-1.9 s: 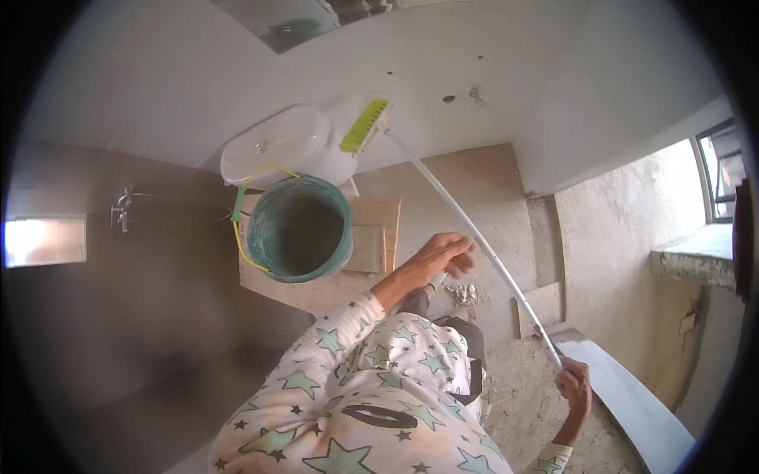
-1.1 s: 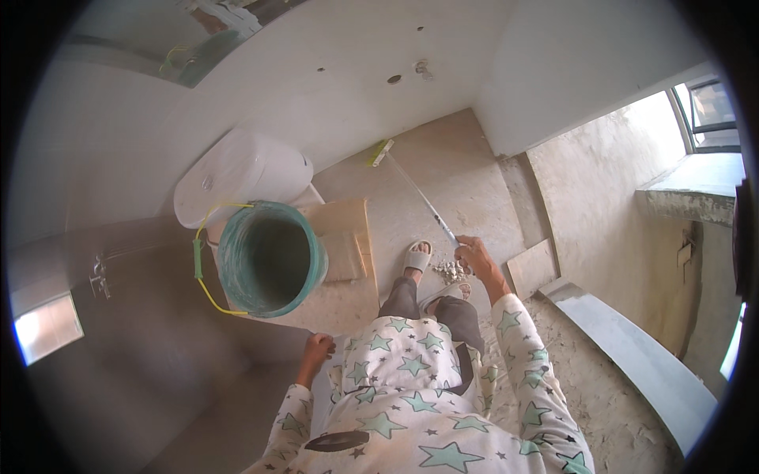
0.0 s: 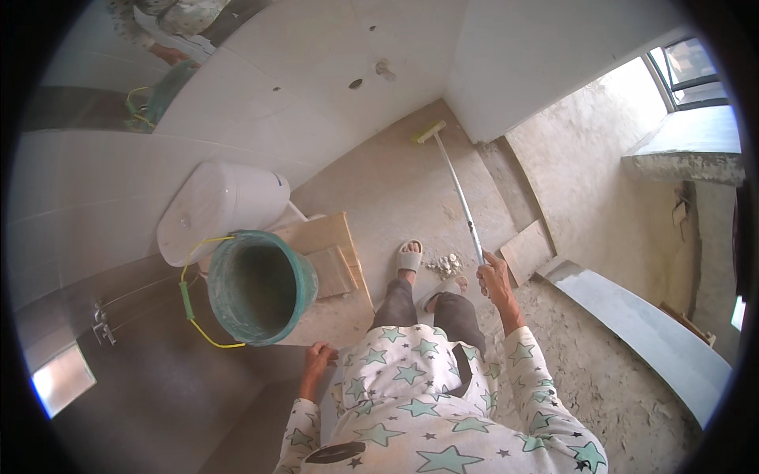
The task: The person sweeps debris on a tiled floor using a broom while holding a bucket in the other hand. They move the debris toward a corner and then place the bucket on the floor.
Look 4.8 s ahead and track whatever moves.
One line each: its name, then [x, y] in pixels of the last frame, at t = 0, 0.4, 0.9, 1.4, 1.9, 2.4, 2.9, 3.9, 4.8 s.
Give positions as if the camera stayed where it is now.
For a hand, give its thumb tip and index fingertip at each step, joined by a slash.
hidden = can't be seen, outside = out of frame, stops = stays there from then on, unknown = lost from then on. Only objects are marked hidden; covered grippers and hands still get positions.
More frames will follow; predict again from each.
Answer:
broom with green bristles and white handle: [457, 184] [458, 166] [452, 169] [477, 214] [448, 159] [430, 176] [480, 238] [448, 188] [475, 213]
right hand: [483, 270]/[480, 250] [477, 240]/[474, 224] [468, 246]/[467, 229] [481, 299]/[477, 284] [460, 229]/[457, 214] [462, 255]/[456, 238] [496, 329]/[493, 310] [467, 278]/[468, 257] [490, 303]/[492, 279]

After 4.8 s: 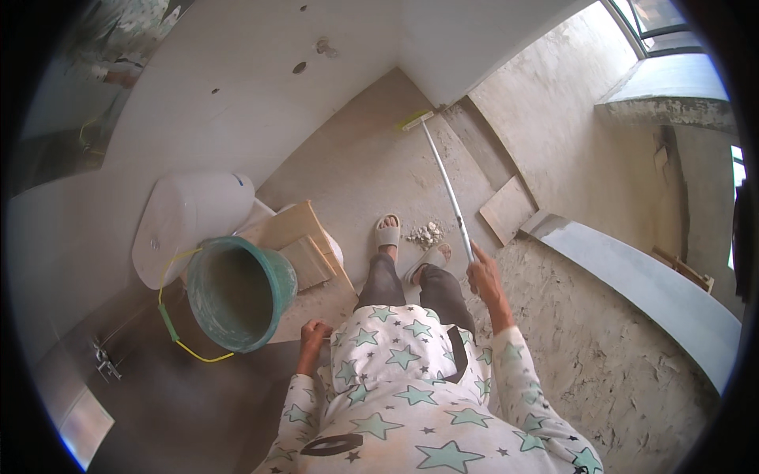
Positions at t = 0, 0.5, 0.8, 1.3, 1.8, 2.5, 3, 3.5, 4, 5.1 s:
broom with green bristles and white handle: [446, 178] [466, 214] [466, 189] [440, 211] [466, 246] [474, 251] [473, 259] [393, 188] [462, 217] [367, 219]
left hand: [326, 325]/[327, 324] [323, 328]/[324, 324] [316, 322]/[317, 321] [325, 321]/[326, 320] [324, 325]/[325, 324] [323, 326]/[325, 326] [320, 325]/[322, 325] [315, 313]/[316, 312] [327, 328]/[328, 329] [322, 327]/[325, 329]
right hand: [475, 268]/[473, 243] [488, 312]/[488, 289] [484, 276]/[483, 257] [480, 311]/[477, 285] [494, 343]/[492, 318] [488, 349]/[488, 329] [488, 348]/[489, 325] [441, 265]/[434, 243] [490, 317]/[489, 291] [443, 284]/[428, 261]

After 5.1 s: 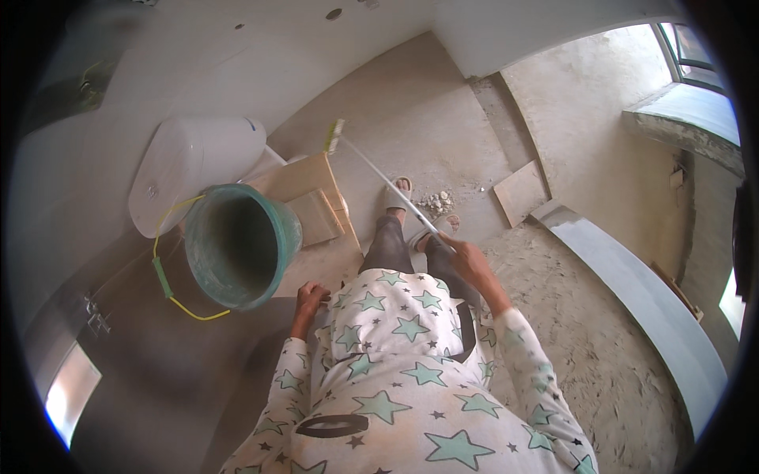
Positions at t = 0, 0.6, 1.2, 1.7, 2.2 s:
broom with green bristles and white handle: [384, 179] [440, 184] [462, 195] [447, 184] [417, 117]
left hand: [323, 286]/[324, 288] [332, 288]/[333, 291] [330, 298]/[331, 301] stops
right hand: [454, 257]/[442, 231] [513, 276]/[499, 249] [530, 281]/[517, 255] [505, 274]/[499, 247] [471, 206]/[464, 179]

